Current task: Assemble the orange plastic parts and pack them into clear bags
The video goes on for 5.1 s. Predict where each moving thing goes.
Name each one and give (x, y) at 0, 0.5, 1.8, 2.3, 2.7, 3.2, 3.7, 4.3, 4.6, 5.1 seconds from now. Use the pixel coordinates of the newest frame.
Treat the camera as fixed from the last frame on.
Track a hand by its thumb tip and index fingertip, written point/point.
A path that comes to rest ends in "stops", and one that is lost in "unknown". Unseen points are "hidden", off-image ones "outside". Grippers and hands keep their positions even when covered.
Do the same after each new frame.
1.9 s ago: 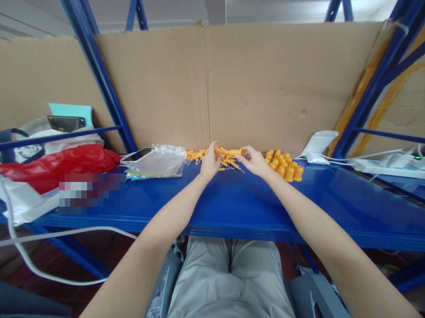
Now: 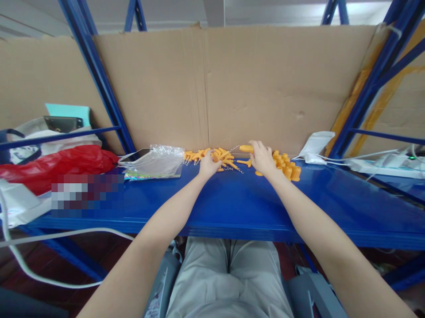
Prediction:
orange plastic sleeve: (247, 148) (246, 157) (256, 159) (258, 162) (258, 161) hidden hidden hidden hidden hidden
orange handle with metal spiral: (224, 155) (224, 156) (224, 155) (225, 156) (226, 159) (224, 144) (226, 153) hidden hidden hidden
left hand: (220, 162)/(214, 152) (220, 161)/(215, 152) (221, 162)/(215, 152) (222, 163)/(217, 153) (220, 162)/(220, 150) (216, 153)/(226, 147) (221, 155)/(228, 153) (217, 153)/(220, 150) (215, 167)/(218, 166) (211, 172)/(212, 172)
right hand: (253, 153)/(247, 144) (249, 160)/(246, 156) (256, 160)/(256, 157) (258, 163)/(257, 159) (258, 161)/(257, 156) (257, 160)/(256, 157) (257, 159)/(256, 157) (257, 160)/(256, 159) (257, 160)/(255, 161) (260, 156)/(262, 157)

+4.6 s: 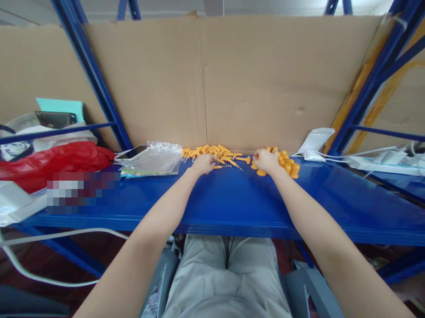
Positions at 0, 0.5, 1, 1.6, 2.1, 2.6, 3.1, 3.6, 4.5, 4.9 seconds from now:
orange handle with metal spiral: (216, 167) (215, 167) (215, 160) (225, 163) (225, 164) (225, 165) (224, 163) hidden hidden (224, 159)
orange plastic sleeve: hidden (261, 169) (255, 170) (249, 163) (248, 163) (246, 164) (244, 163) (241, 161) (241, 160) (240, 158)
left hand: (213, 164)/(216, 163) (209, 169)/(210, 169) (208, 165)/(212, 160) (218, 165)/(223, 163) (219, 167)/(223, 165) (220, 165)/(223, 164) (217, 165)/(221, 163) unknown
right hand: (256, 157)/(254, 158) (259, 153)/(261, 154) (251, 168)/(250, 166) (250, 168)/(249, 166) (250, 168)/(248, 166) (249, 168)/(245, 163) (248, 166)/(244, 162) (242, 164)/(238, 163) (241, 163)/(237, 158) (240, 162)/(236, 154)

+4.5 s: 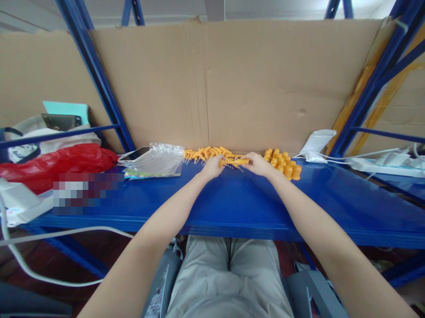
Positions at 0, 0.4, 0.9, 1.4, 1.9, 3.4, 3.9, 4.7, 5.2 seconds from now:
right hand: (243, 164)/(238, 160) (242, 163)/(238, 155) (244, 162)/(240, 152) (241, 157)/(243, 158) (242, 159)/(244, 158) (244, 152)/(244, 162) (242, 157)/(244, 161) (241, 161)/(244, 161) (242, 156)/(244, 158)

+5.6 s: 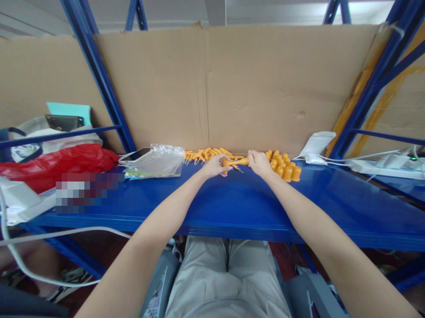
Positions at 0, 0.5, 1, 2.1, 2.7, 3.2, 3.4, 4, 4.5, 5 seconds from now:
orange handle with metal spiral: (228, 163) (227, 161) (226, 161) (225, 160) (225, 161) (225, 157) (233, 155) (242, 146) (244, 145) (245, 143)
orange plastic sleeve: (243, 162) (241, 160) (240, 160) (240, 160) (239, 161) (239, 157) (247, 152) (253, 148) stops
orange handle with metal spiral: hidden hidden hidden hidden hidden hidden (244, 162) (244, 162) (245, 162) (234, 159)
left hand: (233, 169)/(230, 161) (229, 168)/(228, 160) (227, 167)/(225, 161) (226, 163)/(224, 160) (227, 164)/(224, 161) (225, 160)/(224, 154) (223, 160)/(222, 151) (234, 166)/(236, 164) (245, 167)/(253, 163) (241, 163)/(245, 163)
right hand: (248, 152)/(246, 161) (241, 153)/(242, 159) (242, 159)/(242, 162) (240, 162)/(242, 161) (240, 157)/(245, 167) (241, 160)/(242, 155) (245, 156)/(247, 149) (254, 152)/(251, 144) stops

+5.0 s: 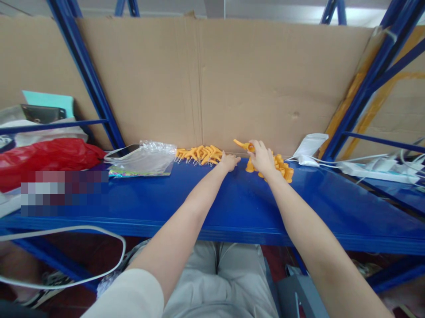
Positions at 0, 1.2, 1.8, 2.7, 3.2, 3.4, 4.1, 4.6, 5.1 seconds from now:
orange handle with metal spiral: (239, 143) (234, 161) (233, 162) hidden hidden hidden hidden hidden hidden
orange plastic sleeve: (249, 147) (242, 159) (241, 167) stops
orange handle with metal spiral: hidden hidden (203, 161) (209, 156) (212, 158) (214, 160) (216, 160) (218, 161) (219, 161)
orange plastic sleeve: hidden hidden hidden (251, 161) (248, 158) (243, 159) (239, 161) (236, 161) (235, 161)
left hand: (235, 164)/(239, 163) (203, 156)/(205, 150) (202, 163)/(202, 159) (207, 157)/(205, 151) (209, 160)/(209, 154) (211, 161)/(211, 155) (214, 163)/(213, 155) (216, 163)/(217, 156) (219, 164)/(219, 158)
right hand: (250, 151)/(247, 143) (248, 160)/(239, 158) (242, 172)/(236, 167) (251, 163)/(250, 160) (248, 161)/(245, 152) (245, 163)/(237, 155) (243, 163)/(236, 157) (239, 162)/(232, 157) (234, 164)/(227, 158)

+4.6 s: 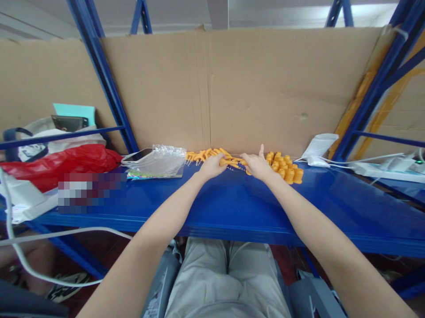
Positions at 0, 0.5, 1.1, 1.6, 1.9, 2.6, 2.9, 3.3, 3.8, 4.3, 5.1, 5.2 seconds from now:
right hand: (247, 163)/(240, 158) (242, 166)/(235, 160) (241, 165)/(242, 153) (242, 157)/(243, 160) (243, 162)/(243, 156) (244, 162)/(243, 158) (243, 158)/(246, 163) (242, 157)/(248, 165) (241, 162)/(246, 162) stops

